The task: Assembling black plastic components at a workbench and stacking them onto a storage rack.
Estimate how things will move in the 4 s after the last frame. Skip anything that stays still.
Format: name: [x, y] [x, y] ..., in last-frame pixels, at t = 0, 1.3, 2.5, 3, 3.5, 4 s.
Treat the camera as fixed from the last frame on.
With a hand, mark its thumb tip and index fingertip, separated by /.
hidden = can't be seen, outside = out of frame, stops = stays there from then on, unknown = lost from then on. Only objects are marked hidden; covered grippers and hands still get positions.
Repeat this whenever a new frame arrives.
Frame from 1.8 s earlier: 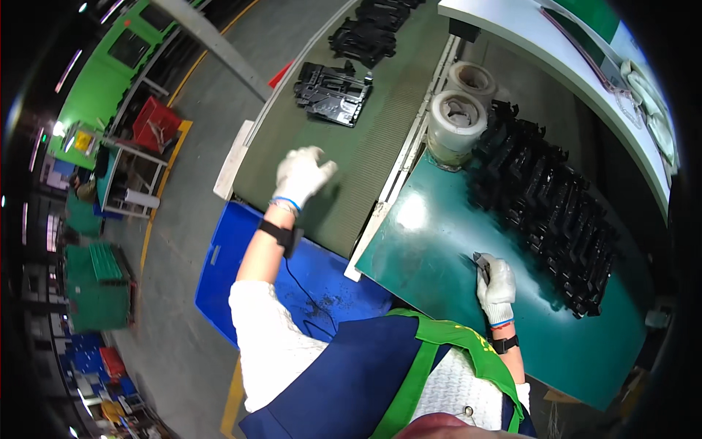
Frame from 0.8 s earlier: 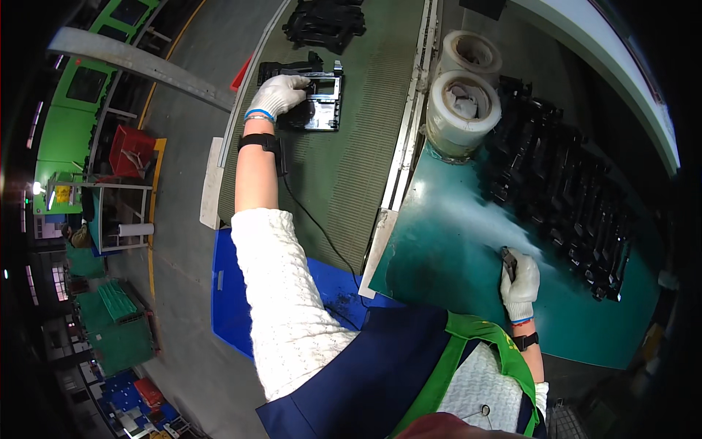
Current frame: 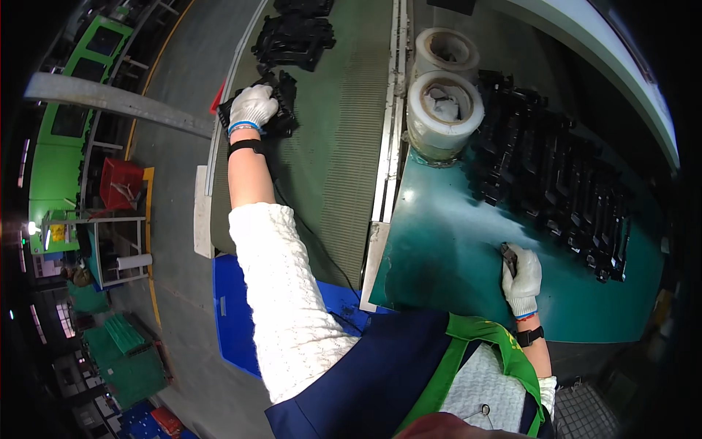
black plastic frame part: [276, 112] [403, 307] [512, 288] [516, 287] [513, 281] [513, 287]
black plastic frame part: [259, 105] [398, 295] [443, 239] [467, 246] stops
grey cutting pliers: [509, 259] [500, 250] [552, 285] [551, 285] [530, 304] [544, 306]
left hand: [270, 98]/[268, 91] [446, 278]/[411, 249] [466, 204]/[446, 194] [510, 270]/[507, 244] [494, 267]/[503, 235] [502, 269]/[514, 242]
right hand: [509, 261]/[511, 247] [488, 269]/[488, 245] [544, 294]/[555, 275] [546, 292]/[555, 276] [532, 313]/[539, 302] [546, 317]/[548, 302]

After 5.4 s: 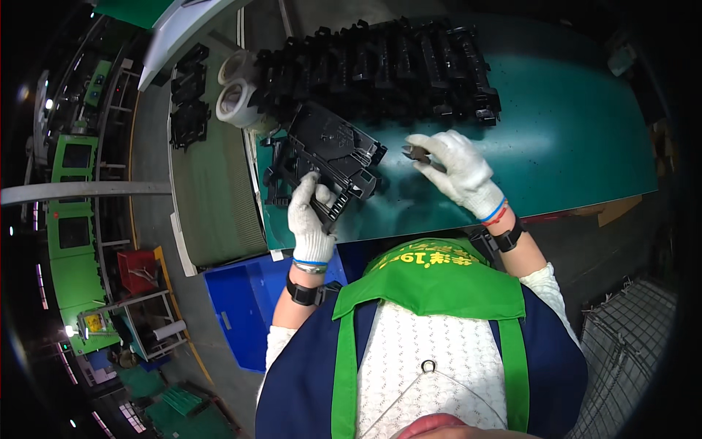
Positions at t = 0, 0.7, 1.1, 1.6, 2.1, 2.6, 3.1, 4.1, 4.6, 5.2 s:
black plastic frame part: [329, 159] [359, 156] [398, 172] [412, 156] [407, 162] [438, 172] [586, 153] [504, 82] stops
black plastic frame part: [280, 173] [280, 173] [280, 173] [280, 173] [307, 167] [360, 189] [542, 121] [492, 76] stops
grey cutting pliers: [419, 155] [428, 152] [472, 149] [478, 162] [484, 177] [491, 194] [598, 192] [529, 119] [466, 181] [456, 180]
left hand: [310, 177]/[318, 174] [338, 176]/[347, 179] [375, 173]/[378, 180] [380, 181]/[376, 178] [296, 179]/[287, 172] [344, 202]/[338, 163] [534, 123]/[532, 82] [462, 82]/[440, 60] [422, 67]/[379, 45] [433, 74]/[387, 56]
right hand: [424, 162]/[414, 139] [421, 162]/[417, 140] [466, 156]/[462, 135] [438, 194]/[419, 181] [437, 195]/[422, 177] [475, 229]/[467, 204] [573, 190]/[582, 175] [525, 134]/[524, 106] [471, 192]/[465, 178] [523, 69]/[532, 69]

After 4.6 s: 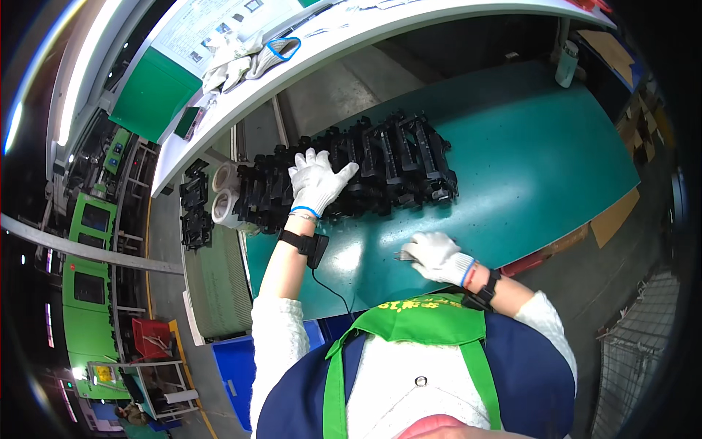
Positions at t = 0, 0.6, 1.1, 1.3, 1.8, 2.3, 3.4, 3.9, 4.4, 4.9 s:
grey cutting pliers: [410, 256] [394, 257] stops
stack of black plastic frames: [378, 170] [378, 170] [374, 166] [374, 166] [373, 167] [372, 167] [390, 165] stops
left hand: [352, 167]/[321, 153] [362, 171]/[329, 161] [359, 177]/[329, 164] [358, 177]/[331, 164] [347, 180]/[326, 162] [301, 172]/[280, 165] [322, 159]/[330, 161] [324, 156]/[327, 159] [325, 155]/[330, 161] [326, 150]/[332, 156]
right hand: [416, 264]/[410, 254] [428, 144]/[443, 137] [396, 148]/[428, 141] [398, 145]/[431, 135] [398, 145]/[426, 132] [403, 144]/[440, 131] [422, 141]/[443, 143] [424, 140]/[443, 141] [421, 139]/[440, 137] [412, 140]/[427, 146]

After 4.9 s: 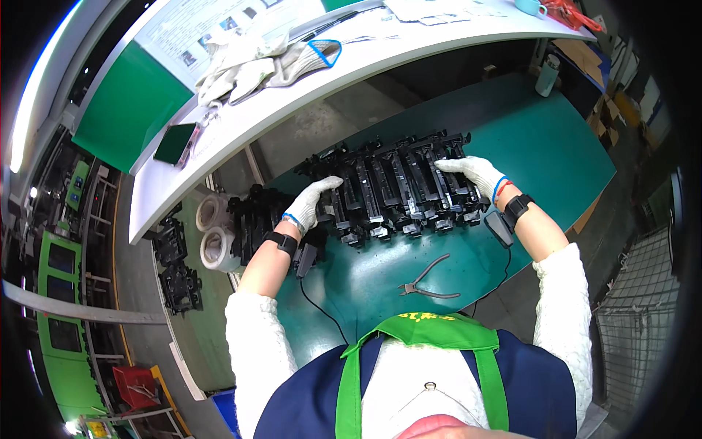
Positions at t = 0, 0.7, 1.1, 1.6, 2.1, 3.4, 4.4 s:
stack of black plastic frames: [395, 189] [399, 189] [403, 193] [402, 192] [412, 195] [535, 371] outside
left hand: [338, 176]/[342, 183] [343, 183]/[346, 183] [345, 187]/[350, 187] [346, 195]/[348, 197] [350, 202]/[353, 205] [512, 337]/[512, 332] outside
right hand: [438, 162]/[443, 167] [445, 163]/[454, 167] [446, 164]/[446, 170] [446, 164]/[448, 169] [459, 174]/[459, 174] [563, 393]/[561, 385] unknown

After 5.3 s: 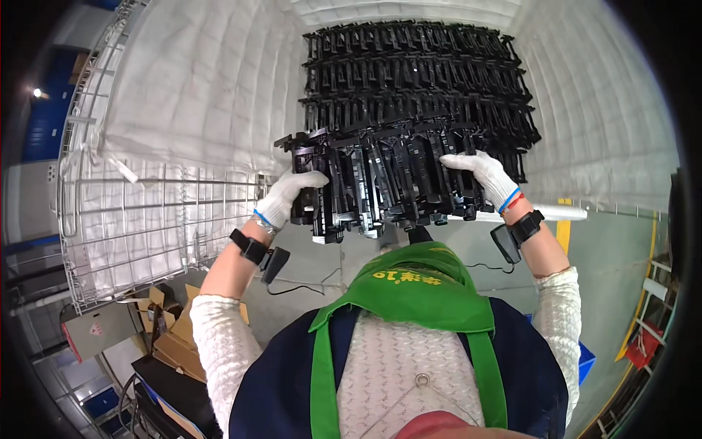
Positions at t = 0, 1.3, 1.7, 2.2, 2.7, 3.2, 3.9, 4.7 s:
stack of black plastic frames: [389, 179] [359, 152] [361, 161] [354, 171] [347, 167] [348, 157] [351, 159] [348, 150]
left hand: [321, 179]/[325, 175] [324, 172]/[326, 173] [327, 177]/[330, 179] [320, 178]/[324, 178] [315, 168]/[316, 168] [317, 164]/[319, 164] [322, 165]/[304, 161] [316, 167]/[309, 164]
right hand: [444, 161]/[444, 158] [395, 165]/[401, 162] [397, 168]/[395, 172] [415, 181]/[395, 194] [378, 187]/[395, 184] [371, 172]/[395, 170] [374, 174]/[398, 168] [381, 170]/[401, 167]

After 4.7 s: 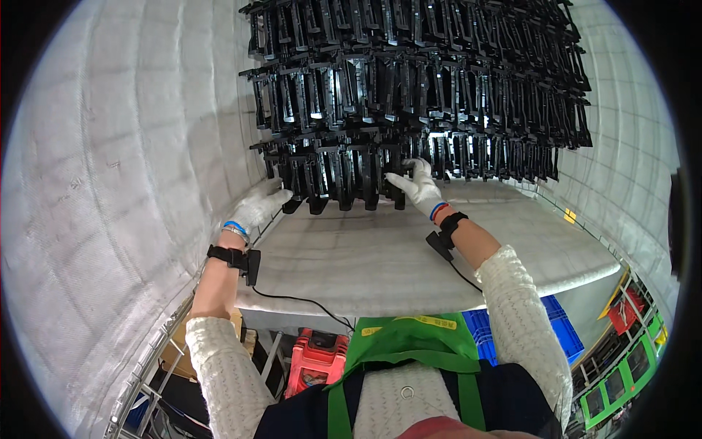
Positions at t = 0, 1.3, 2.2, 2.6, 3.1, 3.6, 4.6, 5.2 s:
stack of black plastic frames: [340, 168] [375, 194] hidden hidden hidden hidden hidden hidden
left hand: [289, 193]/[276, 177] [423, 365]/[421, 338] [440, 419]/[431, 410] [424, 402]/[421, 388] [411, 434]/[406, 423] [447, 438]/[445, 430] outside outside
right hand: [388, 177]/[411, 161] [470, 238]/[477, 214] [421, 370]/[415, 354] [400, 379]/[394, 367] [368, 426]/[363, 420] outside/[393, 437] outside outside

